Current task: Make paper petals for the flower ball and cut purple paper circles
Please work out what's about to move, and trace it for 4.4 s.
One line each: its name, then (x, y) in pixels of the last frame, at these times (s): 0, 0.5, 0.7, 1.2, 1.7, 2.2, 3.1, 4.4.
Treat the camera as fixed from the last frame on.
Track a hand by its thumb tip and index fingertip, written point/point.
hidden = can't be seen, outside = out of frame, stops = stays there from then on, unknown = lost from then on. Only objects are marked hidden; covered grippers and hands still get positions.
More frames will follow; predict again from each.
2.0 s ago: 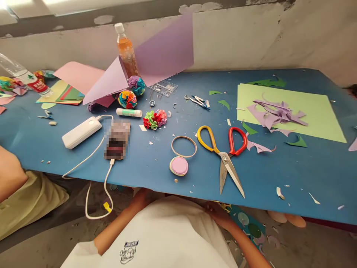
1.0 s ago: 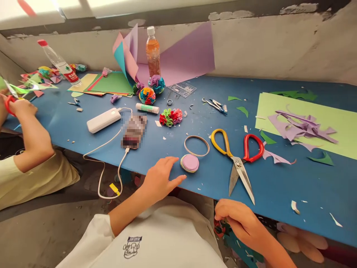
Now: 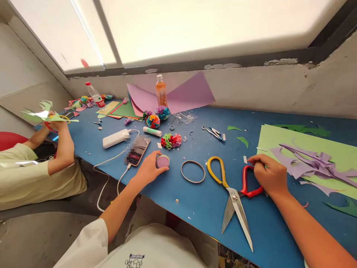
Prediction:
stack of colored paper circles: (162, 162) (159, 167) (154, 165) (159, 172) (158, 169) (166, 178) (168, 193) (163, 191)
left hand: (167, 166)/(162, 156) (162, 167)/(159, 166) (157, 165)/(153, 165) (161, 177)/(160, 168) (162, 174)/(158, 168) (161, 183)/(159, 181) (160, 193)/(160, 196) (115, 227)/(118, 227)
right hand: (256, 162)/(247, 163) (256, 163)/(249, 162) (258, 162)/(252, 159) (264, 147)/(263, 153) (266, 150)/(266, 152) (257, 152)/(256, 155) (208, 196)/(197, 199) (161, 210)/(160, 189)

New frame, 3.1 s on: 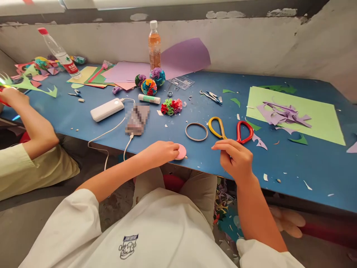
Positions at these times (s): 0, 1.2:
left hand: (173, 154)/(172, 157) (126, 194)/(128, 193)
right hand: (222, 146)/(212, 150) (177, 166)/(175, 149)

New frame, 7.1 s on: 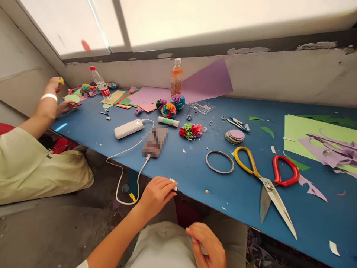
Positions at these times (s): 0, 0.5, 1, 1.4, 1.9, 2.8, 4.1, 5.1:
small flat gray blade: (174, 185) (185, 209) (188, 219) (198, 216) (210, 212) (209, 210) (207, 208) (204, 207)
left hand: (174, 191)/(177, 186) (182, 211)/(179, 212) (189, 221)/(185, 219) (196, 223)/(195, 224) (181, 198)/(180, 210) (179, 202)/(186, 198) (163, 187)/(173, 184) (163, 186)/(172, 186)
right hand: (196, 237)/(187, 234) (181, 214)/(175, 212) (187, 221)/(182, 224) (193, 226)/(189, 228) (211, 213)/(208, 225) (209, 209)/(203, 219) (207, 209)/(202, 219) (205, 209)/(201, 220)

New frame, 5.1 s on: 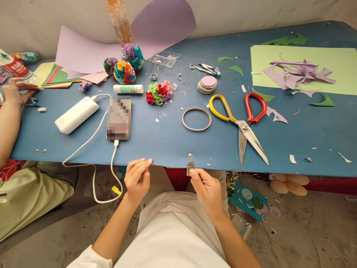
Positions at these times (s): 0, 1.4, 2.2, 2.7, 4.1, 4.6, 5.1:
small flat gray blade: (190, 168) (187, 170) (189, 168) (186, 168) (183, 167) stops
left hand: (144, 166)/(153, 162) (144, 165)/(153, 162) (187, 167)/(185, 169) (176, 169)/(178, 171) (175, 176)/(178, 178) (176, 177)/(177, 178) (170, 177)/(175, 180)
right hand: (192, 170)/(190, 181) (187, 172)/(186, 182) (188, 172)/(183, 177) (188, 172)/(183, 178) (183, 172)/(180, 178) stops

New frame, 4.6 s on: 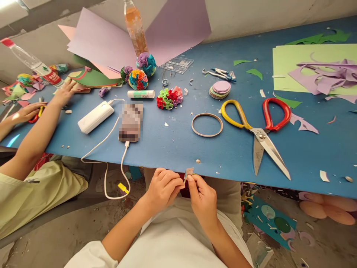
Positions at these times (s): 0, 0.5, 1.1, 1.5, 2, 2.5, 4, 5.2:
small flat gray blade: (189, 173) (189, 172) (188, 175) (187, 173) (185, 174) (200, 188) (185, 173) (181, 170)
thin white strip: (185, 179) (182, 179) (182, 182) (179, 183) (178, 184) hidden (180, 178) (175, 180)
left hand: (181, 183)/(182, 184) (175, 182)/(180, 186) (175, 186)/(180, 191) (174, 186)/(176, 191) (172, 188)/(174, 194) (170, 189)/(171, 191) (178, 184)/(177, 195) (171, 190)/(169, 203)
right hand: (189, 178)/(185, 183) (188, 178)/(184, 183) (187, 178)/(183, 183) (186, 177)/(181, 181) (185, 177)/(181, 182) (202, 189)/(203, 201) (183, 176)/(180, 181) (179, 176)/(176, 181)

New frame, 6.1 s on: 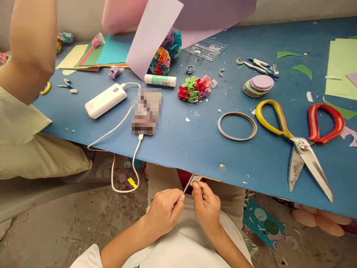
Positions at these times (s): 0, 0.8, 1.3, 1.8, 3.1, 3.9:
small flat gray blade: (196, 179) (200, 178) (199, 175) (198, 175) hidden outside
left hand: (181, 195)/(178, 207) (188, 200)/(187, 209) (188, 201)/(184, 212) (186, 202)/(182, 214) (320, 119)/(314, 122) (214, 183)/(213, 173)
right hand: (194, 183)/(188, 186) (200, 181)/(200, 193) (199, 181)/(196, 190) (195, 178)/(192, 186) unknown

